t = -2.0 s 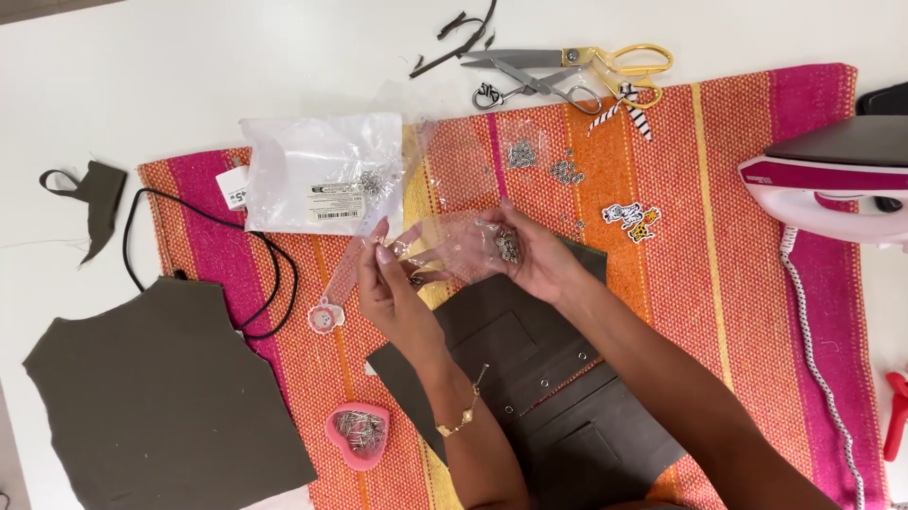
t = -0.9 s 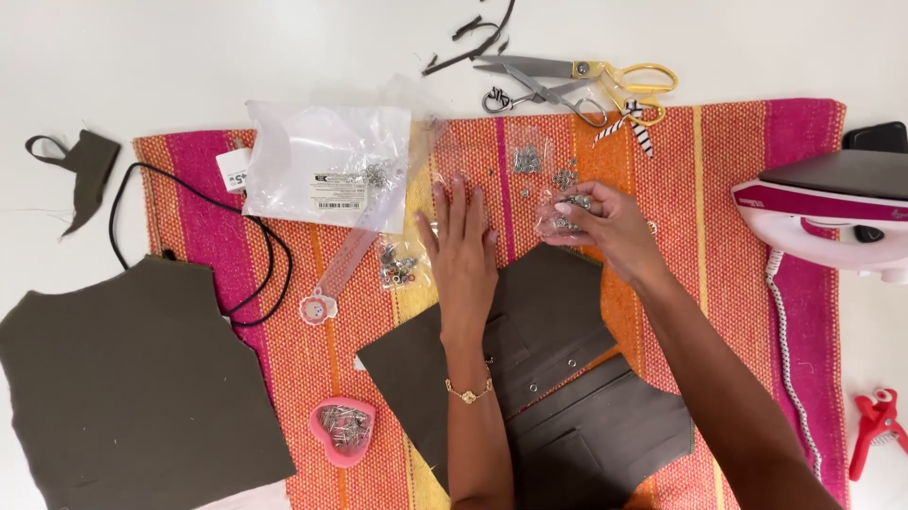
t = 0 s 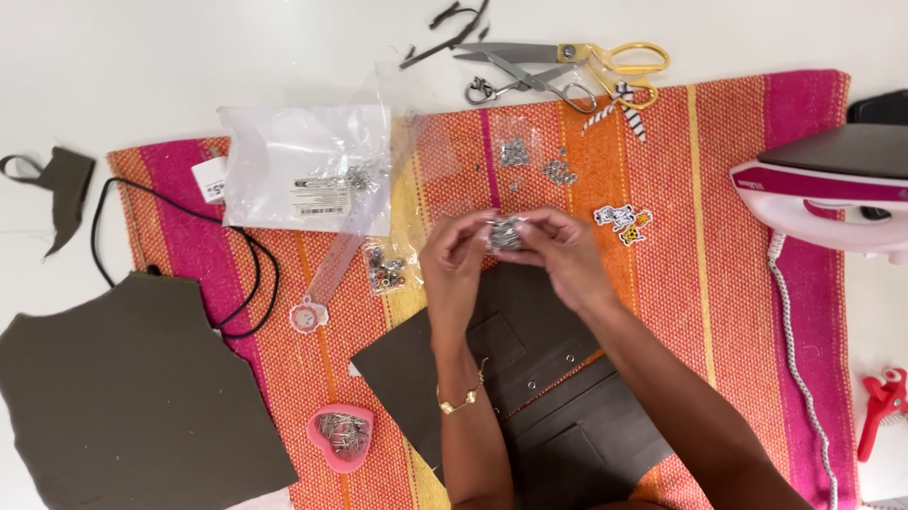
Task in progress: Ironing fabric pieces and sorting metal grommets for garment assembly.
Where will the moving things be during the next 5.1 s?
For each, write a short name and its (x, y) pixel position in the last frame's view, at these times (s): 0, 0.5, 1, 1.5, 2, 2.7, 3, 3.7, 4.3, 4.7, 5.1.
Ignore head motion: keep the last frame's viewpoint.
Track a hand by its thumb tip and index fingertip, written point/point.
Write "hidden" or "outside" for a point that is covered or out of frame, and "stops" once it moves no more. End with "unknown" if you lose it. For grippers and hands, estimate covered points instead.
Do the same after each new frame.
small clear bag of silver grommets: (505, 235) (499, 236) (501, 233) (486, 209) (484, 214) (492, 193) (494, 188) (502, 196) (469, 192) (449, 178) (449, 178)
flat empty clear plastic sleeve: (556, 74) (556, 74) (556, 74) (556, 74) (556, 74) (556, 74) (556, 74) (556, 74) (556, 74) (532, 47) (382, 52)
left hand: (491, 228)/(490, 209) (487, 227)/(480, 216) (494, 233)/(485, 213) (482, 224)/(478, 198) (476, 224)/(476, 203) (484, 220)/(495, 207) (483, 222)/(488, 208) (491, 219)/(483, 199) (454, 220)/(420, 189) (417, 229)/(377, 207) (420, 232)/(374, 202)
right hand: (517, 226)/(514, 217) (506, 228)/(504, 219) (509, 224)/(514, 208) (488, 221)/(491, 196) (493, 210)/(489, 198) (506, 207)/(501, 178) (513, 196)/(504, 178) (511, 196)/(518, 179) (491, 182)/(481, 175) (531, 74)/(532, 29) (420, 74)/(405, 45)

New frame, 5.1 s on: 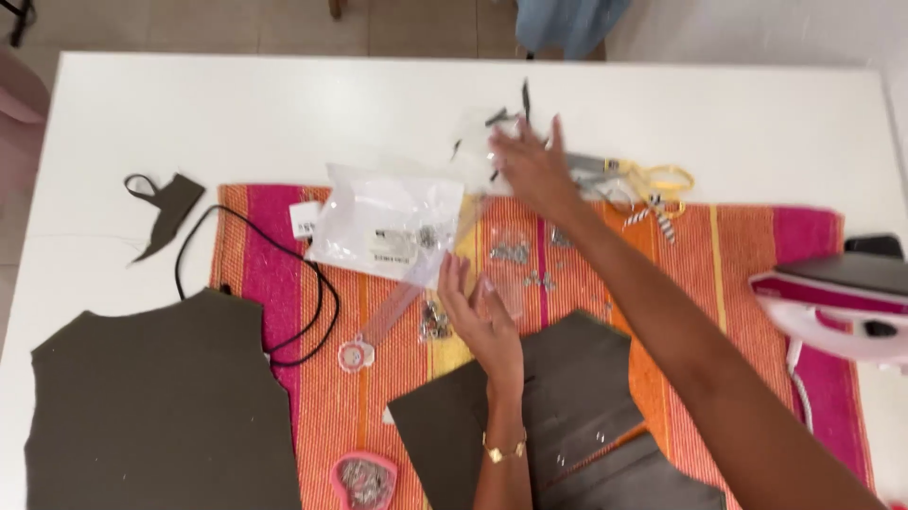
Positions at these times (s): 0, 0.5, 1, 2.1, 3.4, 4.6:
flat empty clear plastic sleeve: (492, 139) (446, 120) stops
thin dark fabric trimmings: (519, 118) (515, 124) (534, 91) (518, 67) (550, 113) (450, 142)
left hand: (485, 288)/(452, 255) (485, 287)/(460, 250) (479, 284)/(460, 254) (475, 279)/(460, 255) (481, 285)/(465, 255) (464, 280)/(458, 247)
right hand: (494, 162)/(485, 139) (528, 130)/(510, 115) (552, 77)/(547, 76) (528, 51)/(513, 59) (550, 119)/(552, 109) (458, 158)/(458, 155)

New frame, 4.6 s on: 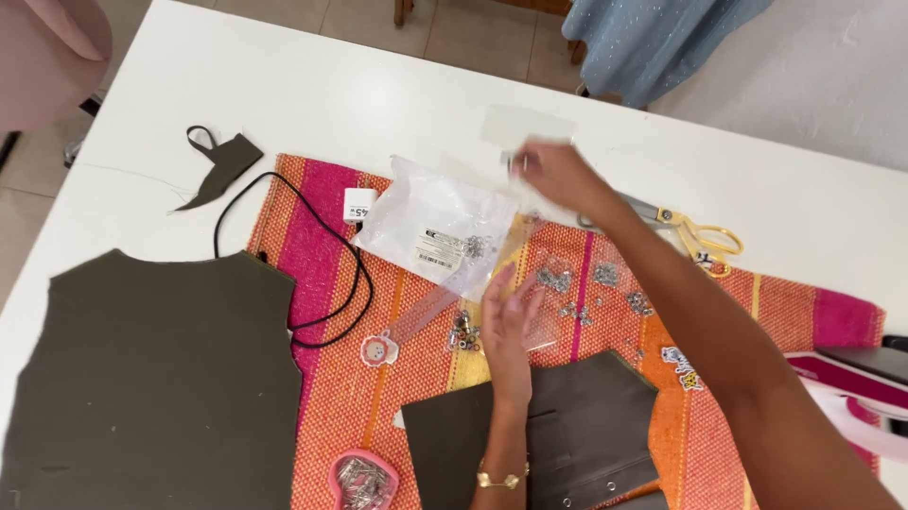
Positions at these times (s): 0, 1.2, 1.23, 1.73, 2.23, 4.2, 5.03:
thin dark fabric trimmings: (516, 162) (532, 321) (532, 320) (531, 318) (533, 318) hidden hidden
large gold-handled scissors: (664, 217) (663, 199) (663, 195) (685, 176) (685, 173) hidden hidden
left hand: (513, 298)/(508, 264) (511, 292)/(518, 341) (511, 291)/(518, 340) (507, 295)/(517, 343) (507, 293)/(520, 340) outside outside
right hand: (519, 179)/(518, 176) (649, 210)/(637, 191) (652, 203)/(639, 185) (725, 194)/(726, 174) (665, 209)/(651, 183) outside outside

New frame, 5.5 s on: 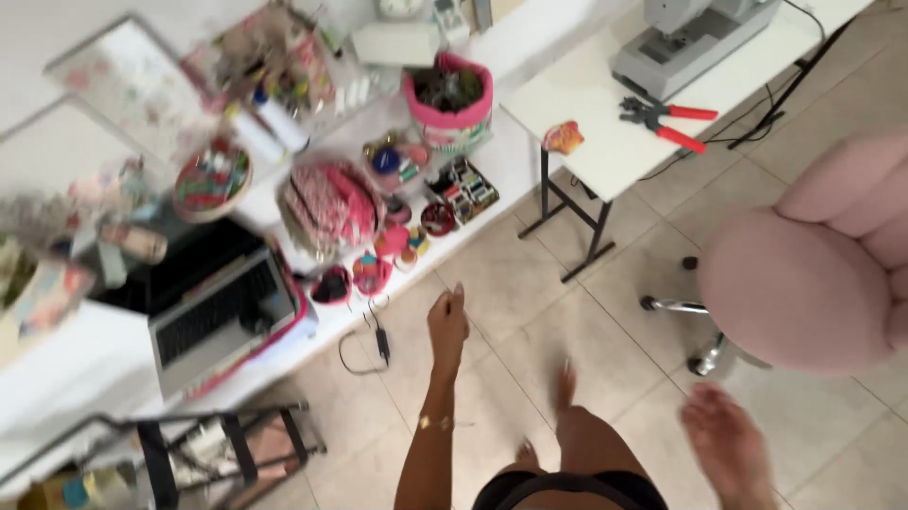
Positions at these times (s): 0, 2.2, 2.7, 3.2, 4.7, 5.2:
right hand: (720, 397)/(707, 385) (500, 98)/(491, 57) (504, 91)/(501, 73) (708, 335)/(731, 321) unknown

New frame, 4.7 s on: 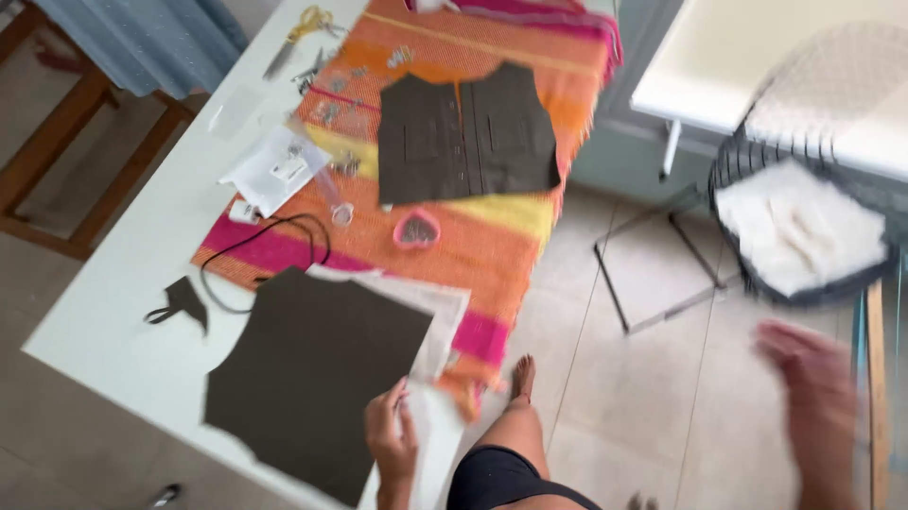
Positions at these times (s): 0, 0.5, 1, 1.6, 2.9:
olive vest front panel with grommets: (421, 139) (421, 139) (421, 139) (420, 129) (415, 114)
pink and white iron: (475, 4) (475, 4) (475, 4) (475, 4) outside
left hand: (406, 398)/(405, 377) (580, 173)/(555, 145) (591, 200)/(589, 199) (446, 164)/(419, 187) (540, 169)/(532, 185)

